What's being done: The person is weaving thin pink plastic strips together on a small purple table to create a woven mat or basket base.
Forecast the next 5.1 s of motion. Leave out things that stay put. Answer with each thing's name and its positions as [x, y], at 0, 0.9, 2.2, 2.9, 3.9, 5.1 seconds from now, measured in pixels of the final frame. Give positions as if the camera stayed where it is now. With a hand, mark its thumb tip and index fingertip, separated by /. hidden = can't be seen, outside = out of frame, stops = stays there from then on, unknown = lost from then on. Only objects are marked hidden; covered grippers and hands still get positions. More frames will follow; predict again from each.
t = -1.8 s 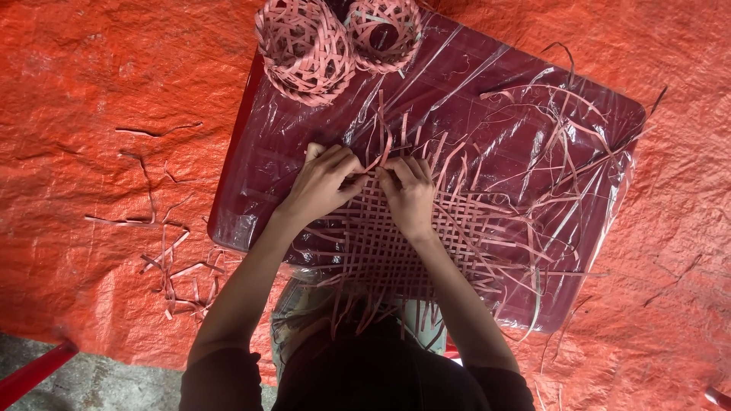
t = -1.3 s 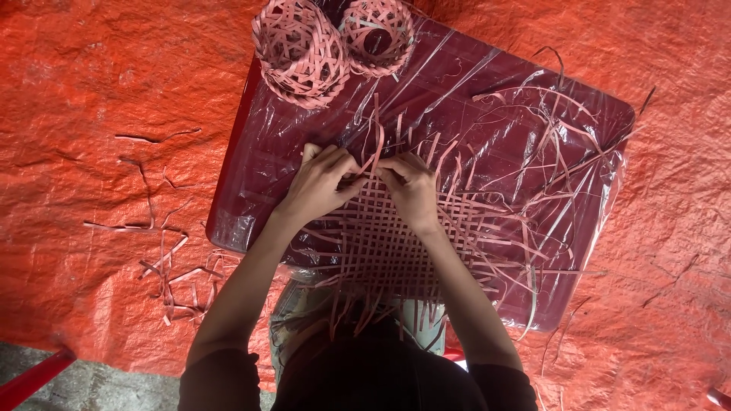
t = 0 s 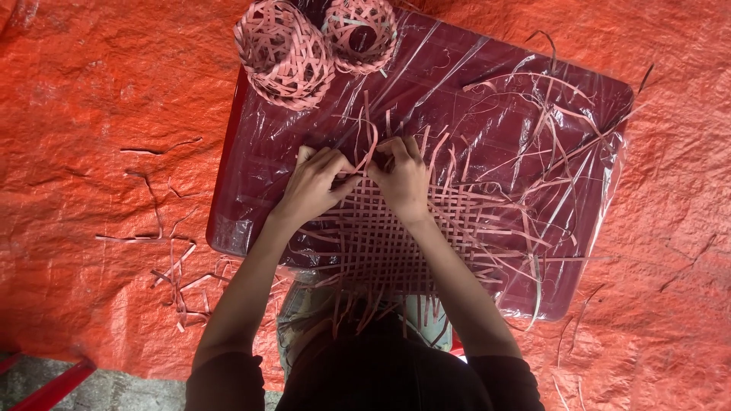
long thin pink plastic strip: [361, 170] [406, 185] [406, 178] [399, 170] stops
left hand: [359, 180]/[352, 172] [350, 172]/[344, 146] [378, 191]/[367, 161] [386, 197]/[368, 160] [383, 196]/[370, 159] [380, 165]/[372, 158]
right hand: [373, 165]/[381, 154] [423, 215]/[423, 192] [414, 177]/[416, 184] [408, 174]/[405, 169] stops

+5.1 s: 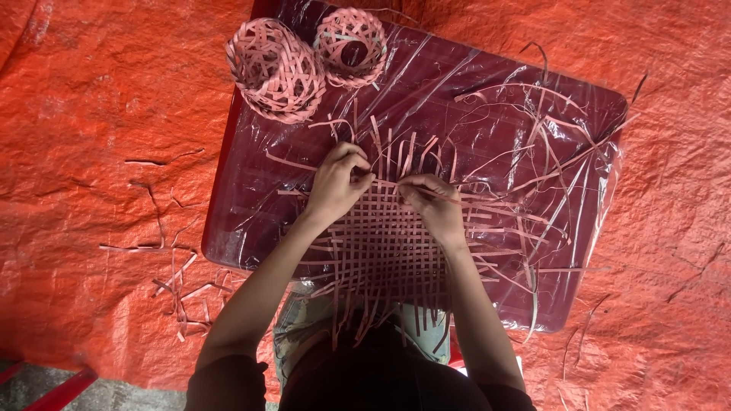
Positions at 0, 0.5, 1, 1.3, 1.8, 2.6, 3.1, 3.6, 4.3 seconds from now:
left hand: [373, 176]/[365, 170] [378, 171]/[367, 167] [372, 216]/[356, 185] [371, 215]/[354, 185] [376, 214]/[357, 175] [374, 212]/[358, 179] [368, 228]/[355, 182] [385, 196]/[392, 193] [388, 190]/[391, 183]
right hand: [401, 189]/[400, 182] [400, 191]/[400, 182] [397, 188]/[395, 181] [399, 188]/[392, 183] [394, 189]/[401, 188] [402, 188]/[396, 193] [404, 205]/[408, 179] [417, 196]/[412, 184] [411, 183]/[402, 171]

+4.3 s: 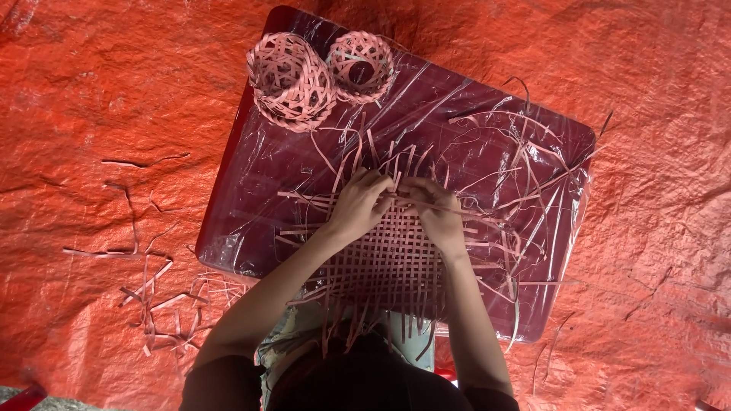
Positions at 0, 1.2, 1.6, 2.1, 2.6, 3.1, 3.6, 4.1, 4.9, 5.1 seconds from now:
left hand: [386, 200]/[390, 194] [384, 195]/[383, 159] [389, 194]/[385, 160] [387, 193]/[380, 185] [379, 193]/[385, 191] stops
right hand: [412, 193]/[403, 182] [400, 189]/[392, 178] [392, 175]/[395, 158] [398, 194]/[395, 186] [392, 222]/[382, 218] [391, 226]/[381, 221] [402, 197]/[412, 197] [417, 199]/[414, 191] [409, 195]/[409, 188] [415, 186]/[422, 177]

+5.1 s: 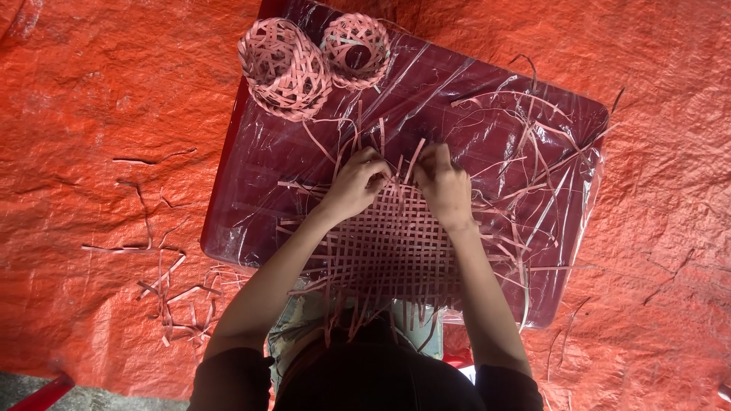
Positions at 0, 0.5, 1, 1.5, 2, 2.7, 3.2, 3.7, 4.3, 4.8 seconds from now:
long thin pink plastic strip: [401, 185] [395, 179] [399, 178] [397, 180] [395, 184] [429, 194] [416, 201] [400, 216] [400, 219] [400, 222]
left hand: [382, 183]/[387, 180] [388, 183]/[393, 171] [398, 182]/[394, 172] [394, 178]/[390, 172] [384, 177]/[387, 175] [403, 209]/[425, 196] [402, 196]/[411, 198] [397, 197]/[405, 202] [395, 197]/[403, 202] [399, 202]/[406, 207]
right hand: [417, 171]/[423, 162] [402, 180]/[398, 178] [401, 184]/[401, 181] [400, 184]/[404, 183] [402, 183]/[405, 183] [444, 222]/[438, 199] [438, 214]/[435, 187] [418, 177]/[419, 166] [437, 175]/[436, 173] [418, 173]/[415, 166]

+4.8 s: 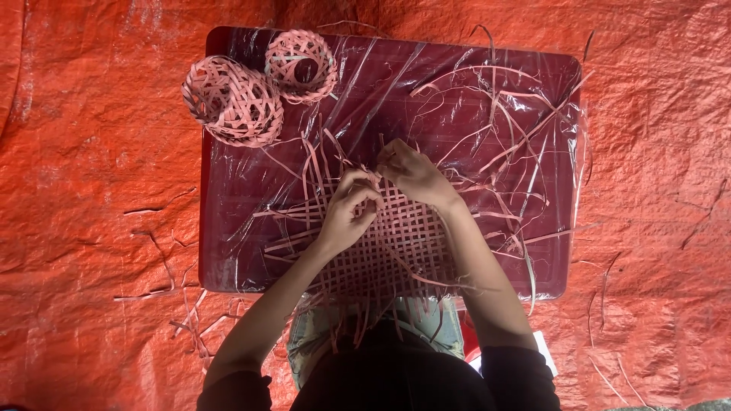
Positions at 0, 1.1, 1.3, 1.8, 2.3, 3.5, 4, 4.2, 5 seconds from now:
long thin pink plastic strip: [378, 221] [384, 188] [384, 183] [390, 184] [377, 181] [369, 181] [364, 184] stops
left hand: [374, 202]/[379, 206] [379, 186]/[381, 187] [378, 184]/[379, 183] [372, 191]/[375, 187] [366, 196]/[373, 169] [334, 198]/[338, 180] [337, 204]/[333, 184] [337, 206]/[336, 188] [295, 178]/[274, 172]
right hand: [382, 171]/[379, 164] [389, 205]/[380, 204] [394, 197]/[384, 191] [402, 181]/[407, 175] [376, 185]/[381, 177] [383, 182]/[383, 177] [382, 185]/[383, 180] stops

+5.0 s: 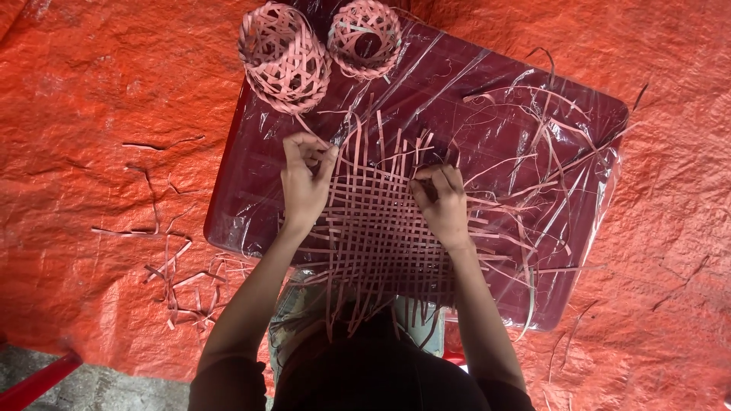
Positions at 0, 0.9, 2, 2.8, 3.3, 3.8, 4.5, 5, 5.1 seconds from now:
large pink woven basket: [284, 58] [290, 42] stops
long thin pink plastic strip: [396, 176] [402, 181] [398, 177] [391, 180] [386, 178] [387, 177] [402, 182] [429, 187] [428, 188]
pink woven lattice mat: [386, 231] [391, 236] [394, 230] [393, 235] [390, 235] [390, 236] [394, 236] [405, 235] [405, 235]
left hand: [333, 152]/[315, 140] [323, 141]/[291, 99] [386, 201]/[376, 170] [375, 204]/[360, 177] [375, 201]/[365, 178] [374, 200]/[373, 171] [374, 193]/[378, 162] [371, 196]/[397, 148] [370, 191]/[391, 147]
right hand: [414, 183]/[418, 180] [423, 191]/[426, 190] [426, 192]/[406, 182] [423, 192]/[402, 185] [419, 196]/[393, 192] [420, 193]/[398, 181] [432, 195]/[417, 175] [490, 221]/[478, 205] [487, 219]/[476, 206]

